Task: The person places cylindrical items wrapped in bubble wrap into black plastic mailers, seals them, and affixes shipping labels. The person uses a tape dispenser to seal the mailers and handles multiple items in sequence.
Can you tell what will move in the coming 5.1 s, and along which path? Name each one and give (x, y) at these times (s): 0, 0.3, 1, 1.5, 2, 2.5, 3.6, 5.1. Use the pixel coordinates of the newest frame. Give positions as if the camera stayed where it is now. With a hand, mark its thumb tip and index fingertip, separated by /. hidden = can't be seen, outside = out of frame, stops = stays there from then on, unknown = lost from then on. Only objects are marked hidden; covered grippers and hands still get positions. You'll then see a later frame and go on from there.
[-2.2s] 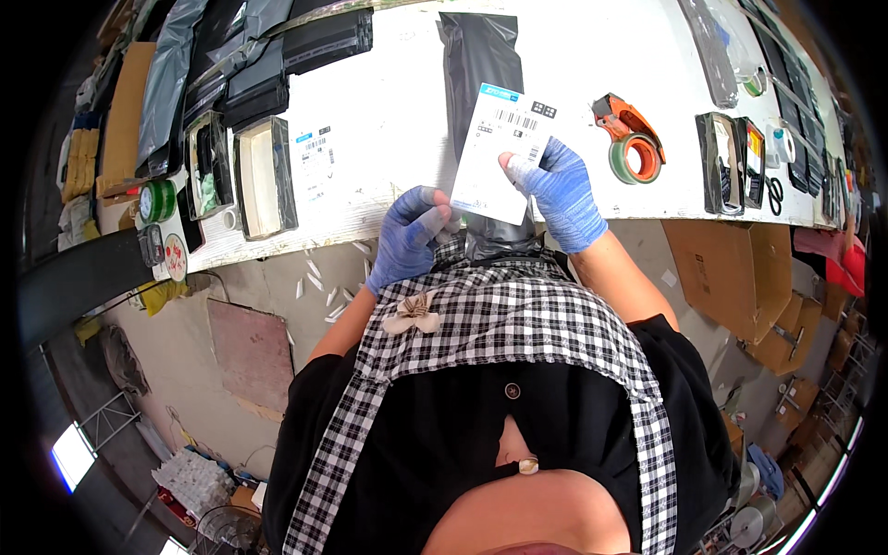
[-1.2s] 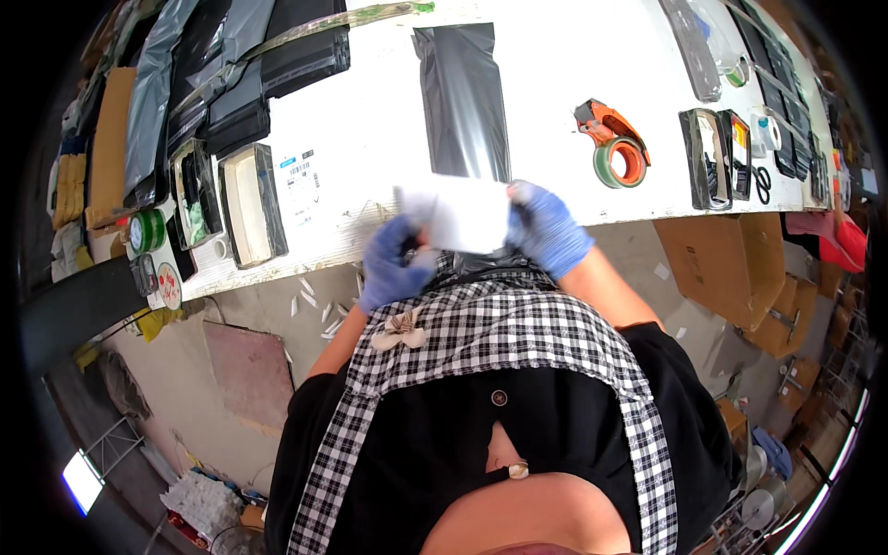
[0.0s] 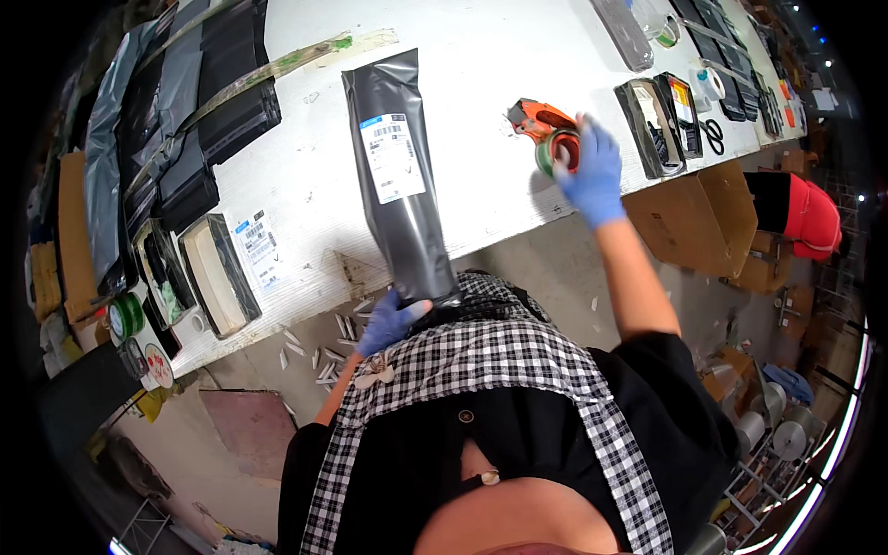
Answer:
white shipping label: (393, 157) (390, 163) (390, 163) (387, 161) hidden hidden (420, 155) hidden
filled black plastic mailer: (398, 180) (392, 193) (392, 193) (395, 192) (362, 201) (415, 197) (410, 184) hidden
orange tape dispenser: (549, 136) (545, 176) (514, 280) (483, 277) (413, 304) (477, 309) (467, 291) (565, 153)
left hand: (426, 304)/(422, 287) (367, 310)/(347, 305) (366, 298)/(369, 298) (441, 292)/(401, 276) (406, 332)/(354, 321) (411, 314)/(392, 299) (365, 296)/(378, 292) (339, 214)/(325, 192)
right hand: (565, 151)/(582, 116) (557, 185)/(563, 158) (531, 290)/(526, 261) (500, 286)/(491, 260) (438, 318)/(418, 280) (512, 334)/(485, 311) (479, 304)/(465, 290) unknown

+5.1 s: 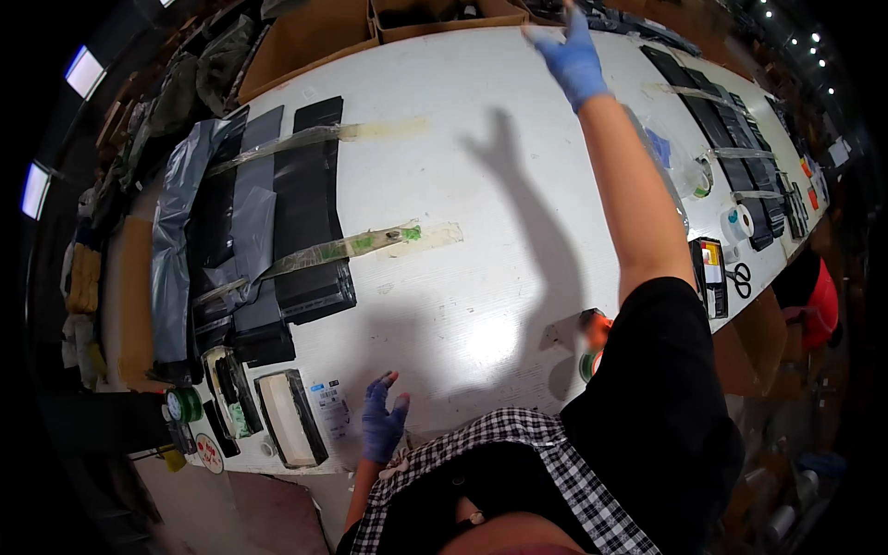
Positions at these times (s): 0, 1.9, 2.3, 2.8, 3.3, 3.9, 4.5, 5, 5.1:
gray plastic-wrapped roll: (660, 173) (612, 338) (529, 396) (587, 407) (556, 392) (545, 380) (483, 360) (492, 349) (492, 345)
flat black plastic mailer: hidden (475, 294) (467, 268) (485, 293) (473, 235) (478, 230) (461, 250) (460, 250) (455, 246)
left hand: (405, 397)/(393, 377) (482, 334)/(486, 325) (470, 315)/(474, 312) (497, 364)/(493, 356) (495, 287)/(493, 280) (478, 297)/(472, 287) (444, 351)/(440, 353) (476, 346)/(453, 327) (475, 342)/(451, 322)
right hand: (524, 30)/(559, 4) (588, 441)/(596, 385) (570, 469)/(578, 430) (618, 493)/(627, 451) (582, 480)/(594, 435) (569, 456)/(584, 397) (501, 350)/(503, 348) (671, 283)/(672, 275) (668, 282)/(669, 275)

